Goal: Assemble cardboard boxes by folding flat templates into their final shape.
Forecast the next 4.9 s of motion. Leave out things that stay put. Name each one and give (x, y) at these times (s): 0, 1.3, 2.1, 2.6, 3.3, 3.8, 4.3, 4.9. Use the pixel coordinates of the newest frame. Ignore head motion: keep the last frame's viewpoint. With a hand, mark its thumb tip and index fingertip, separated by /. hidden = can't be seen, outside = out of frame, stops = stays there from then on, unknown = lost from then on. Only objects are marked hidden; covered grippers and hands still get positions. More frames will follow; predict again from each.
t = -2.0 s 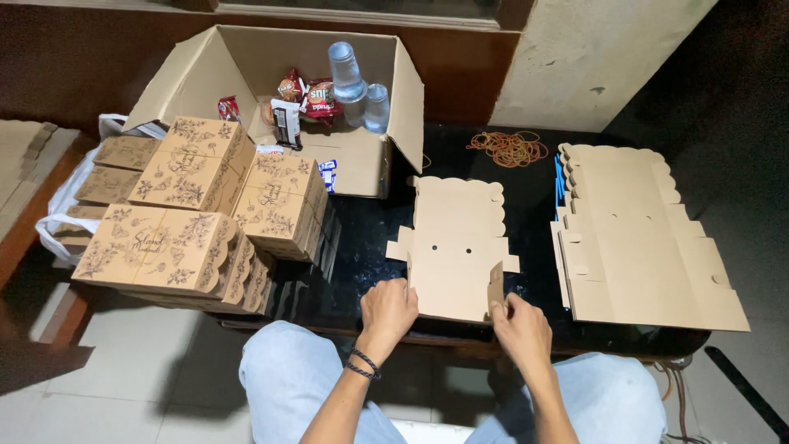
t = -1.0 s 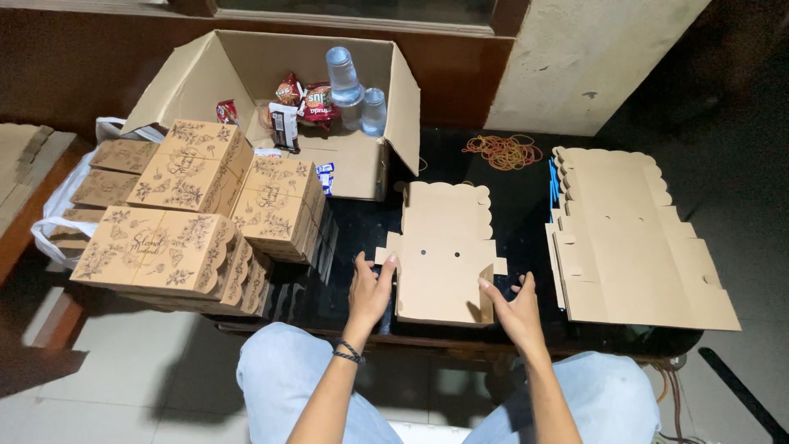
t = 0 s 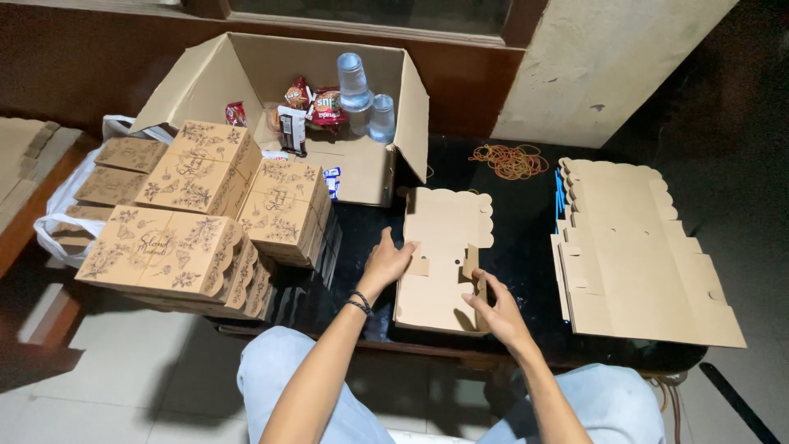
brown cardboard box template with scalloped lid: (444, 263) (448, 278) (443, 278) (448, 278) (431, 286) stops
left hand: (413, 245)/(391, 230) (412, 263)/(415, 251) (407, 250)/(395, 244) (447, 282)/(446, 273) (476, 293)/(474, 296) (466, 291)/(469, 298) (468, 293)/(469, 297) (471, 298)/(475, 300)
right hand: (462, 296)/(475, 269) (491, 302)/(491, 271) (477, 303)/(481, 277) (477, 305)/(479, 279) (467, 299)/(468, 286) (465, 311)/(472, 285) (481, 295)/(477, 297) (482, 295)/(475, 297)

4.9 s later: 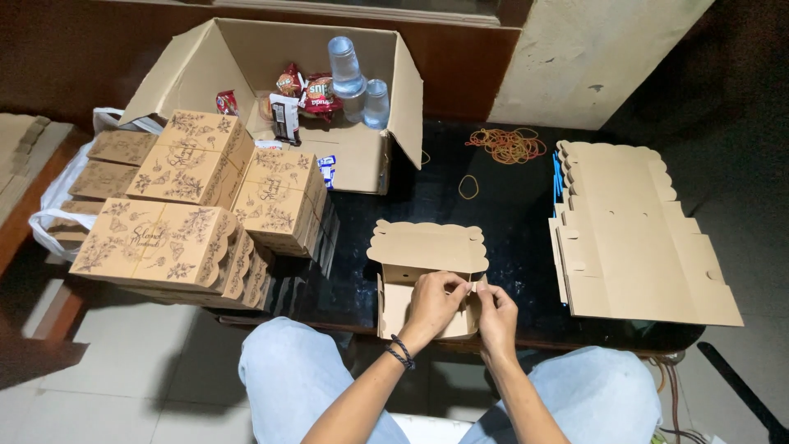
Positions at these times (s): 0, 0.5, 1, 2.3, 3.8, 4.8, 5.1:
brown cardboard box template with scalloped lid: (427, 274) (427, 273) (432, 274) (435, 275) (444, 279) (446, 277) (450, 278)
left hand: (468, 287)/(472, 289) (471, 287)/(477, 289) (474, 290)/(475, 283) (469, 296)/(473, 301) (403, 288)/(398, 285) (396, 298)/(396, 300) (403, 292)/(407, 297)
right hand: (479, 283)/(472, 286) (481, 283)/(474, 286) (480, 284)/(474, 287) (477, 288)/(479, 298) (405, 310)/(410, 278) (411, 304)/(402, 288) (415, 302)/(405, 286)

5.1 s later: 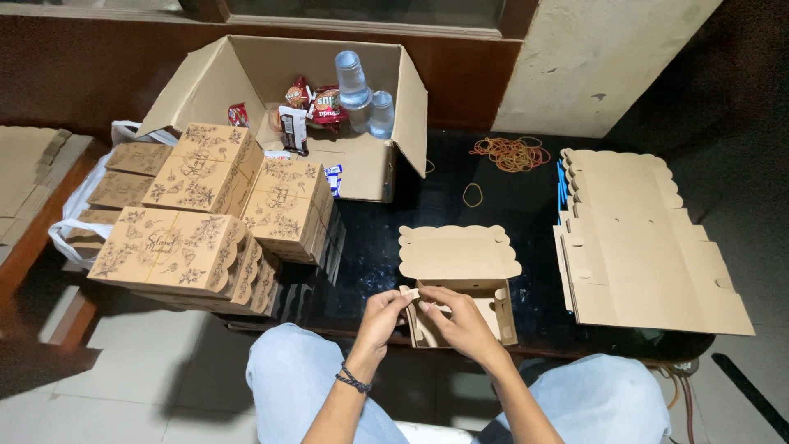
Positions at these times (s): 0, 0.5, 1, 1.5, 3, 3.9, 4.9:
right hand: (425, 305)/(415, 289) (425, 305)/(417, 287) (420, 312)/(419, 285) (422, 311)/(418, 285) (423, 310)/(420, 286) (423, 312)/(419, 284) (537, 275)/(549, 260)

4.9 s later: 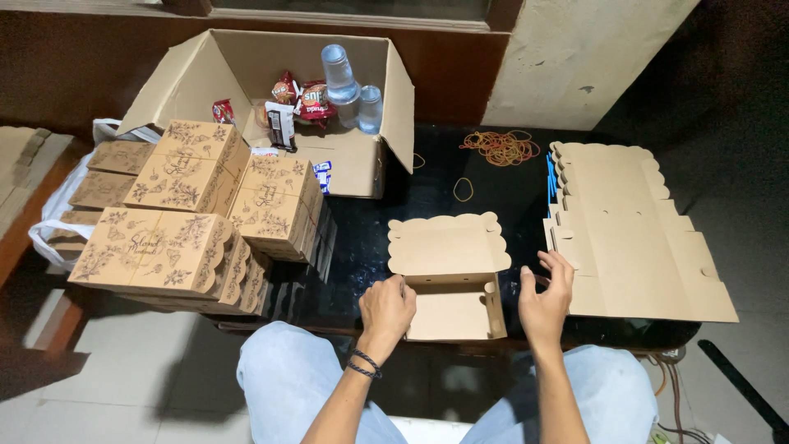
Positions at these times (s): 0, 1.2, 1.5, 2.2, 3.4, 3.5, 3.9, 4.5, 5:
brown cardboard box template with scalloped lid: (450, 276) (438, 296) (439, 299) (442, 303) (449, 311) (447, 313) (444, 312) (451, 312) (451, 308)
left hand: (405, 288)/(400, 301) (407, 264)/(401, 253) (401, 268)/(400, 258) (408, 282)/(388, 287) (419, 290)/(412, 281) (418, 291)/(414, 285) (417, 296)/(422, 290) (408, 294)/(420, 285) (403, 289)/(414, 278)
right hand: (527, 268)/(539, 254) (495, 274)/(506, 239) (486, 277)/(492, 251) (507, 272)/(509, 285) (424, 299)/(422, 280) (425, 298)/(422, 282) (431, 292)/(427, 293) (455, 292)/(450, 293) (488, 289)/(483, 290)

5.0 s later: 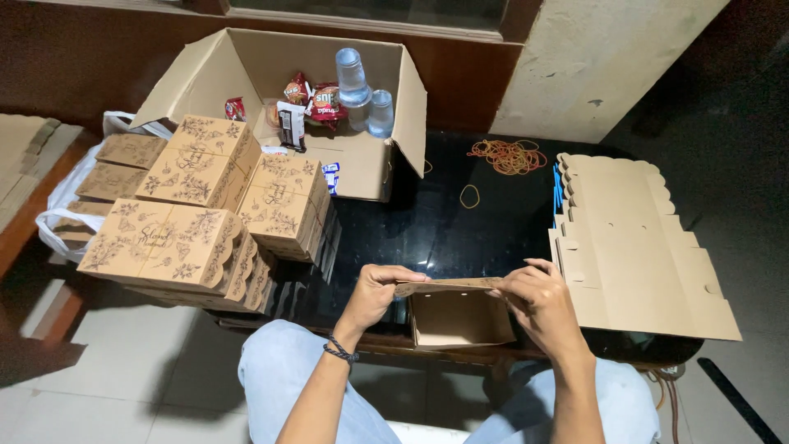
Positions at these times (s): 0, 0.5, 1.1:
brown cardboard box template with scalloped lid: (460, 310) (447, 306) (453, 295)
left hand: (412, 288)/(424, 278) (409, 277)/(415, 269) (399, 260)/(403, 257)
right hand: (497, 292)/(492, 292) (510, 288)/(506, 287) (517, 265)/(554, 256)

